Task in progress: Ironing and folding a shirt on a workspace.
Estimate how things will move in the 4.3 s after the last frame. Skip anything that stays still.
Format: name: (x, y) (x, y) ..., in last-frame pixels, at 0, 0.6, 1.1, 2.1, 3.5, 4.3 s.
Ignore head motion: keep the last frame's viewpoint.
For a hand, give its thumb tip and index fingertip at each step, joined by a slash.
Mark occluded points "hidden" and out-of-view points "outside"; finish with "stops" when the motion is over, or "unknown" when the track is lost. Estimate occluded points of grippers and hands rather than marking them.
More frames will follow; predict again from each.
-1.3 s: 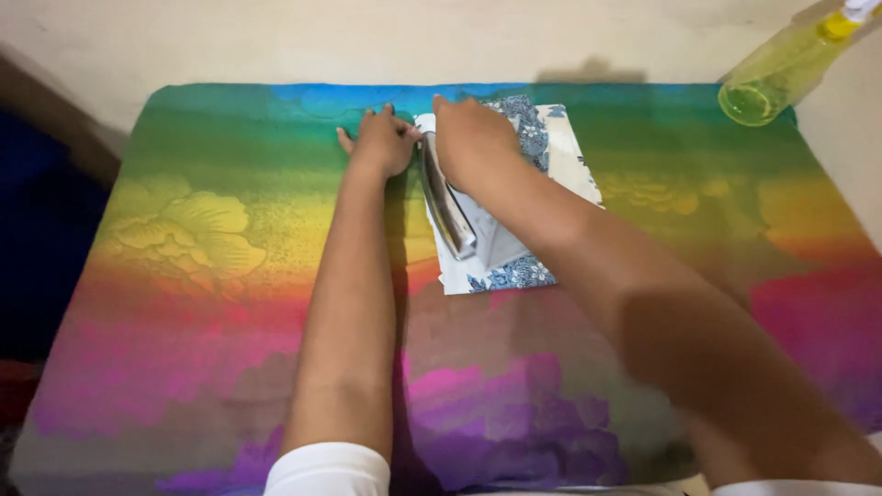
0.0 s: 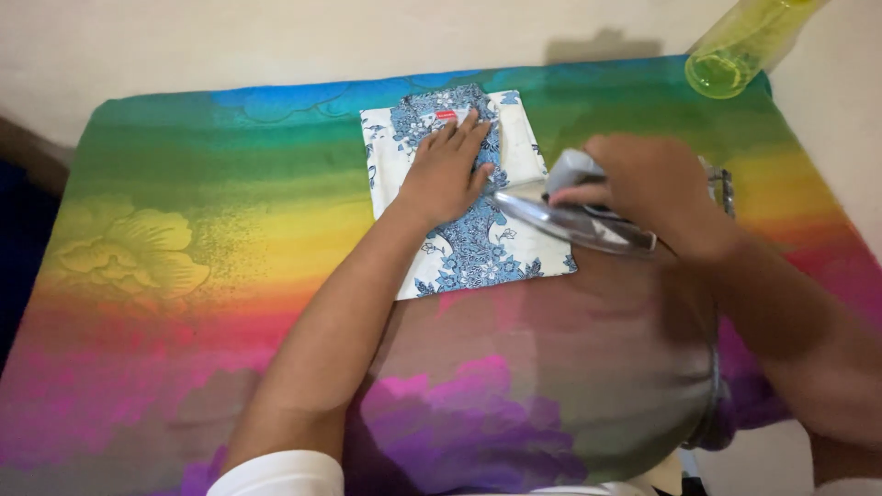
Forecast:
gray and silver clothes iron: (586, 209) (578, 140) (602, 167) (564, 214) (655, 173) (655, 173)
left hand: (489, 169)/(486, 126) (499, 167)/(486, 120) (490, 159)/(485, 129) (493, 195)/(480, 116) (386, 170)/(369, 193) (395, 180)/(404, 170)
right hand: (556, 203)/(590, 166) (529, 117)/(589, 107) (552, 160)/(598, 135) (524, 208)/(563, 181) (564, 180)/(577, 187) (512, 169)/(513, 152)

